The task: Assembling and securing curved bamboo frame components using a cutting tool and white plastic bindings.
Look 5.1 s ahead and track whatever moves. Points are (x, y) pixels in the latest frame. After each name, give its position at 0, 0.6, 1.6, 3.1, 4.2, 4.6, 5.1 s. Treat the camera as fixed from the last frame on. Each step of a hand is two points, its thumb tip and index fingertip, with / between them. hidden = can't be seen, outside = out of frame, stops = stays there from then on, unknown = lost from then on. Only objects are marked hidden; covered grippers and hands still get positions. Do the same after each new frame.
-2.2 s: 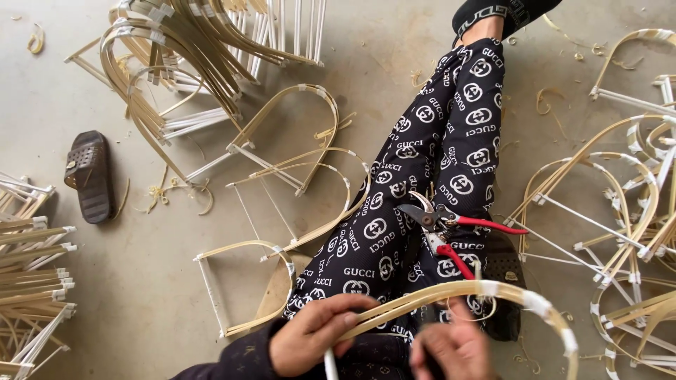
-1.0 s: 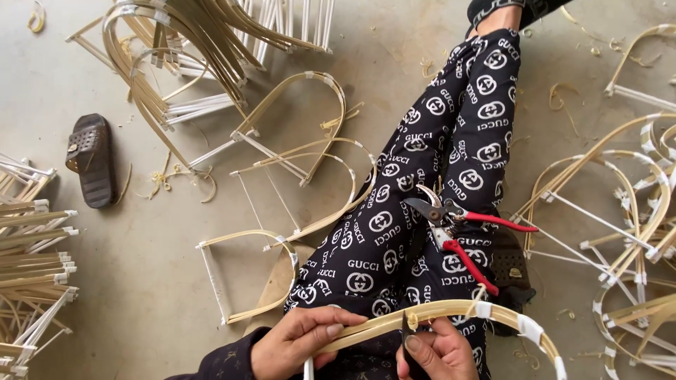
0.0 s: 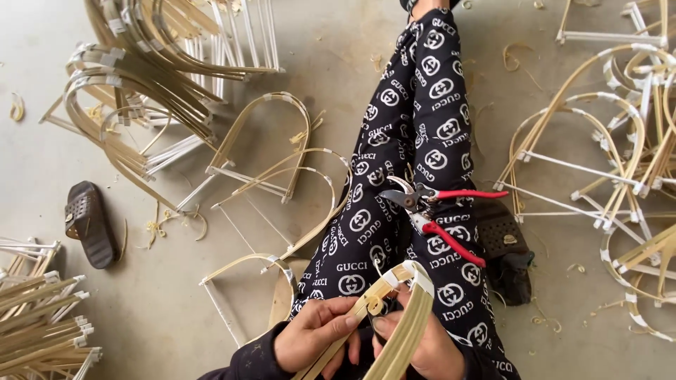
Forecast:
curved bamboo frame with white bindings: (396, 306) (384, 312) (379, 306) (369, 317) (376, 297) (297, 264) (368, 295)
wooden-handled knife: (382, 322) (385, 354) (388, 336) (375, 345) (393, 271) (401, 237) (435, 329)
left hand: (353, 317)/(378, 310) (330, 356)/(351, 338) (316, 357)/(342, 344) (306, 370)/(329, 352) (344, 307)/(366, 303) (345, 283)/(367, 285) (346, 279)/(365, 265)
right hand: (382, 321)/(385, 282) (380, 334)/(373, 319) (393, 342)/(384, 319) (386, 348)/(378, 318) (387, 319)/(387, 268) (390, 254)/(383, 219) (400, 254)/(369, 254)

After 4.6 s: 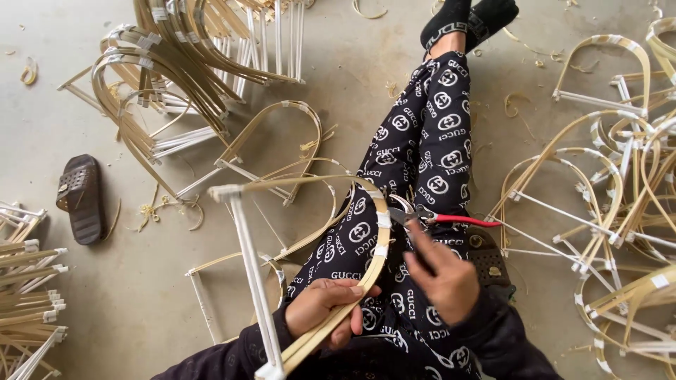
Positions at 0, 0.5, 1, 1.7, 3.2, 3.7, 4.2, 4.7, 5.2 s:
curved bamboo frame with white bindings: (312, 264) (375, 304) (371, 309) (387, 311) (402, 295) (427, 281) (430, 273) (437, 275) (438, 270)
wooden-handled knife: (417, 251) (437, 345) (426, 362) (384, 305) (391, 274) (433, 261) (394, 284) (411, 314) (412, 314)
left hand: (356, 289)/(376, 294) (357, 285)/(375, 275) (357, 286)/(369, 278) (363, 290)/(377, 283) (366, 234)/(359, 229) (351, 243)/(375, 267) (374, 265)/(385, 269) stops
right hand: (403, 266)/(404, 231) (412, 268)/(379, 266) (386, 302)/(372, 275) (386, 305)/(378, 278) (386, 279)/(381, 251) (424, 262)/(423, 270) (395, 283)/(392, 256) (394, 285)/(385, 261) (396, 285)/(387, 260)

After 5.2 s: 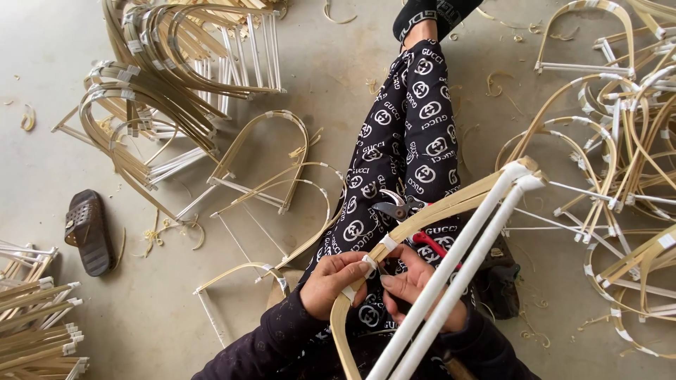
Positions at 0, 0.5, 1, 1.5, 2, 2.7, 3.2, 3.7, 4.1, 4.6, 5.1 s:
curved bamboo frame with white bindings: (428, 259) (433, 268) (429, 264) (383, 282) (403, 295) (409, 295) (409, 288) (409, 289) (410, 291) stops
wooden-handled knife: (407, 306) (410, 307) (408, 285) (436, 335) (419, 306) (420, 308) (422, 304) (420, 303) (420, 301) (419, 314) (418, 313)
left hand: (367, 266)/(380, 266) (367, 266)/(382, 266) (371, 264)/(386, 266) (369, 277)/(384, 269) (373, 280)/(392, 273) (374, 278)/(390, 274) (377, 277)/(394, 270) (379, 281)/(397, 273) (378, 279)/(395, 272) (379, 277)/(395, 271) (377, 275)/(395, 266)
right hand: (387, 280)/(377, 255) (390, 279)/(379, 258) (397, 271)/(385, 260) (403, 285)/(392, 268) (401, 279)/(389, 265) (400, 281)/(388, 260) (405, 276)/(394, 263) (403, 278)/(397, 271) (404, 272)/(392, 265) (395, 276)/(385, 264) (396, 276)/(384, 261)

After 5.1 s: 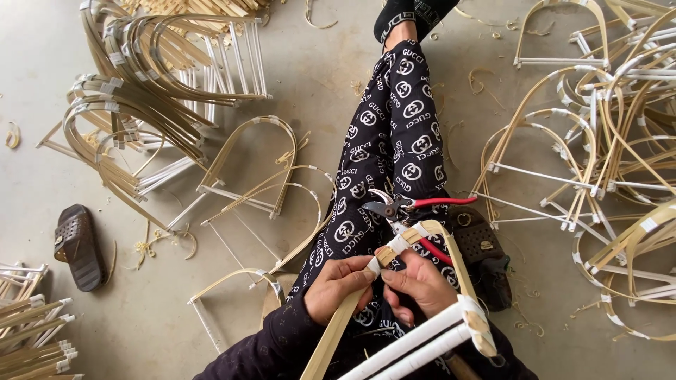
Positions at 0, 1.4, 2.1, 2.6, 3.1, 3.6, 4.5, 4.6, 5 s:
curved bamboo frame with white bindings: (407, 290) (396, 292) (392, 280) (332, 246) (453, 168) hidden hidden hidden hidden
curved bamboo frame with white bindings: (278, 224) (278, 224) (278, 224) (278, 224) (278, 224) (279, 233) (385, 154) (398, 167) (387, 197)
wooden-handled knife: (412, 309) (406, 298) (371, 308) stops
left hand: (370, 273)/(387, 263) (365, 272)/(382, 260) (378, 267)/(397, 255) (317, 231)/(323, 219) (324, 239)/(316, 222) (270, 204)/(268, 198) (279, 242)/(257, 212) (275, 231)/(259, 192) (332, 223)/(362, 202)
right hand: (388, 273)/(376, 259) (385, 263)/(378, 256) (404, 254)/(393, 251) (401, 263)/(397, 233) (503, 211)/(489, 208) (436, 222)/(426, 208) (386, 208)/(374, 206) (390, 219)/(378, 221) (390, 230)/(382, 238)

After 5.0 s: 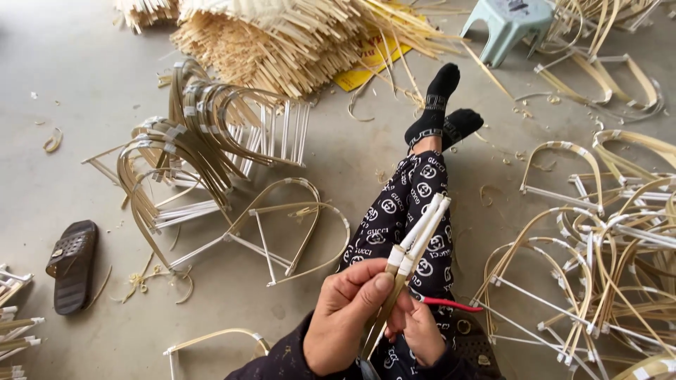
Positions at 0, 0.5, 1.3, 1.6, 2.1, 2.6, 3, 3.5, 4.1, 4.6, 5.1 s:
curved bamboo frame with white bindings: (405, 269) (389, 244) (378, 353) (373, 359) (377, 368) (306, 313) (413, 263) (459, 251) (503, 346) (472, 315) (457, 318)
red-handled pruning shears: (438, 303) (438, 303) (516, 336) (439, 343) (412, 346) (426, 305) (406, 318) stops
dark sanding cloth: outside outside outside outside outside outside outside (443, 357) (458, 316) (493, 267) (437, 300)
left hand: (380, 279)/(404, 268) (332, 246)/(328, 212) (379, 318)/(395, 315) (376, 322)/(391, 315) (378, 332)/(397, 324) (310, 261)/(320, 245) (347, 250)/(356, 231) (384, 283)/(388, 261) (401, 314)/(423, 308) (388, 315)/(407, 311) (378, 321)/(397, 320)
right hand: (394, 302)/(384, 308) (387, 328)/(408, 275) (466, 352)/(482, 319) (424, 363)/(431, 314) (410, 371)/(413, 319) (424, 334)/(459, 287) outside/(502, 379) (456, 362)/(451, 327) (442, 309)/(436, 301) (462, 260)/(479, 260) (428, 284)/(429, 282)

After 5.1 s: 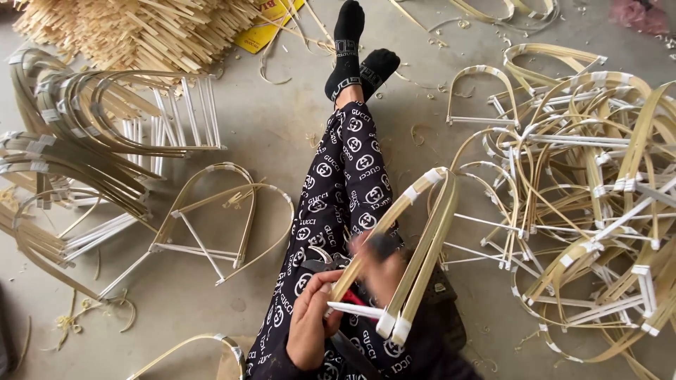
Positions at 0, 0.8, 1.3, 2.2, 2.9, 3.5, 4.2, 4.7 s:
curved bamboo frame with white bindings: (401, 259) (365, 285) (352, 292) (378, 248) (388, 261) (393, 283) (382, 285) (329, 287)
dark sanding cloth: (380, 248) (382, 248) (383, 247) hidden (374, 259) (413, 221) (428, 240) (440, 254)
left hand: (326, 287)/(345, 280) (354, 281)/(363, 258) (355, 299)/(363, 292) (352, 289)/(363, 281) (345, 304)/(360, 294) (354, 324)/(368, 309) (342, 325)/(357, 313) (312, 329)/(327, 324)
right hand: (369, 235)/(371, 233) (377, 244)/(380, 225) (369, 245)/(383, 224) (359, 252)/(366, 250) (366, 256)/(368, 259) (418, 207)/(412, 204) (413, 216)/(405, 217) (416, 257)/(406, 239)

